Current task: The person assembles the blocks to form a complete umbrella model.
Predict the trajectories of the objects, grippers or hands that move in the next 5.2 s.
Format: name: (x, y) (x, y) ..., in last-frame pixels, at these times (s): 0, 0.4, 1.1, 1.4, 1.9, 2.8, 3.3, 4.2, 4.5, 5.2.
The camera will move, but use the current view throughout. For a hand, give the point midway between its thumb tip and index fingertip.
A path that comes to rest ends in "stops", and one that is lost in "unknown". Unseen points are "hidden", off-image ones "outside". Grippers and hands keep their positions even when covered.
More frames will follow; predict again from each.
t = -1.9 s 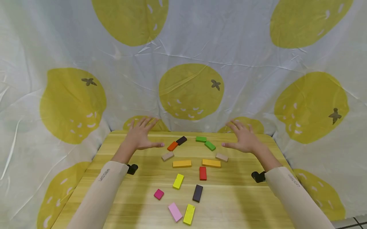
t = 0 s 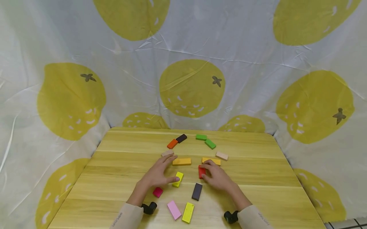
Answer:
red block: (202, 172) (199, 171) (194, 170) (193, 168) stops
dark purple block: (197, 191) (197, 191) (197, 191) (197, 191) (197, 191) (197, 191) (197, 192) (192, 183) (192, 181) (192, 180)
left hand: (174, 168) (175, 170) (174, 171) (173, 171) (173, 170) (193, 186) (194, 191) (189, 181) (188, 179) (188, 177)
right hand: (196, 171) (193, 171) (189, 169) stops

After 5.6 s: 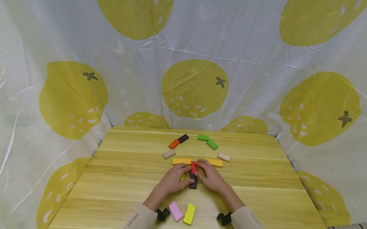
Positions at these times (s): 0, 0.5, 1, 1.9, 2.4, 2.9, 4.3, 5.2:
yellow block: (190, 214) (190, 214) (190, 214) (190, 214) (189, 214) (191, 207) (193, 195) (193, 195)
right hand: (191, 169) (191, 173) (191, 173) (190, 195) (186, 212) (187, 208) (188, 198) (189, 197)

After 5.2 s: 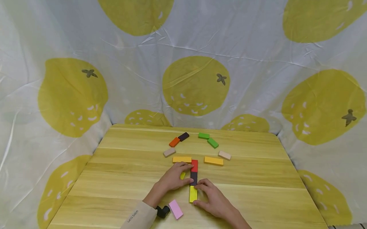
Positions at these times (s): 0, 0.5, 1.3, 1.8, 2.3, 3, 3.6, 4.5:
long yellow-orange block: (214, 161) (214, 161) (214, 161) (214, 161) (213, 160) (211, 158) (206, 157) (203, 157)
right hand: (189, 196) (191, 190) (203, 176) (208, 167) (208, 161) (206, 159) (200, 157) (196, 159)

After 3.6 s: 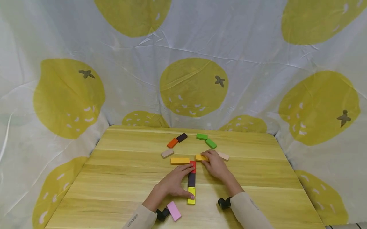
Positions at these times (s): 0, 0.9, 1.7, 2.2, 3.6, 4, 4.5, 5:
right hand: (197, 158) (194, 160) (193, 159) (194, 163) (190, 170) (190, 174) stops

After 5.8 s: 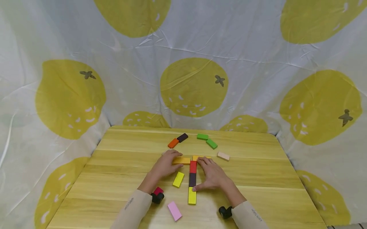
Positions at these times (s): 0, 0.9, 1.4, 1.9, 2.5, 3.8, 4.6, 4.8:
left hand: (179, 161) (176, 160) (177, 158) (180, 157) (181, 158) (181, 158) (188, 163) (190, 169)

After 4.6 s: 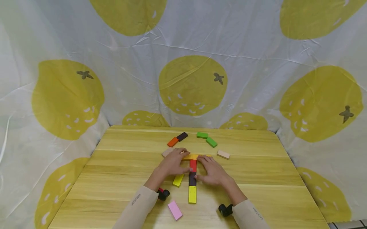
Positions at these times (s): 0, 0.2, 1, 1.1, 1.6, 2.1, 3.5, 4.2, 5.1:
plain wooden block: (224, 154) (224, 154) (224, 154) (224, 154) (223, 154) (223, 154) (220, 158) (215, 155) (215, 155)
left hand: (188, 162) (190, 168) (192, 175) stops
right hand: (192, 167) (193, 167) (194, 166) (194, 166) (207, 158) (219, 154) (215, 158) (211, 156) (210, 156)

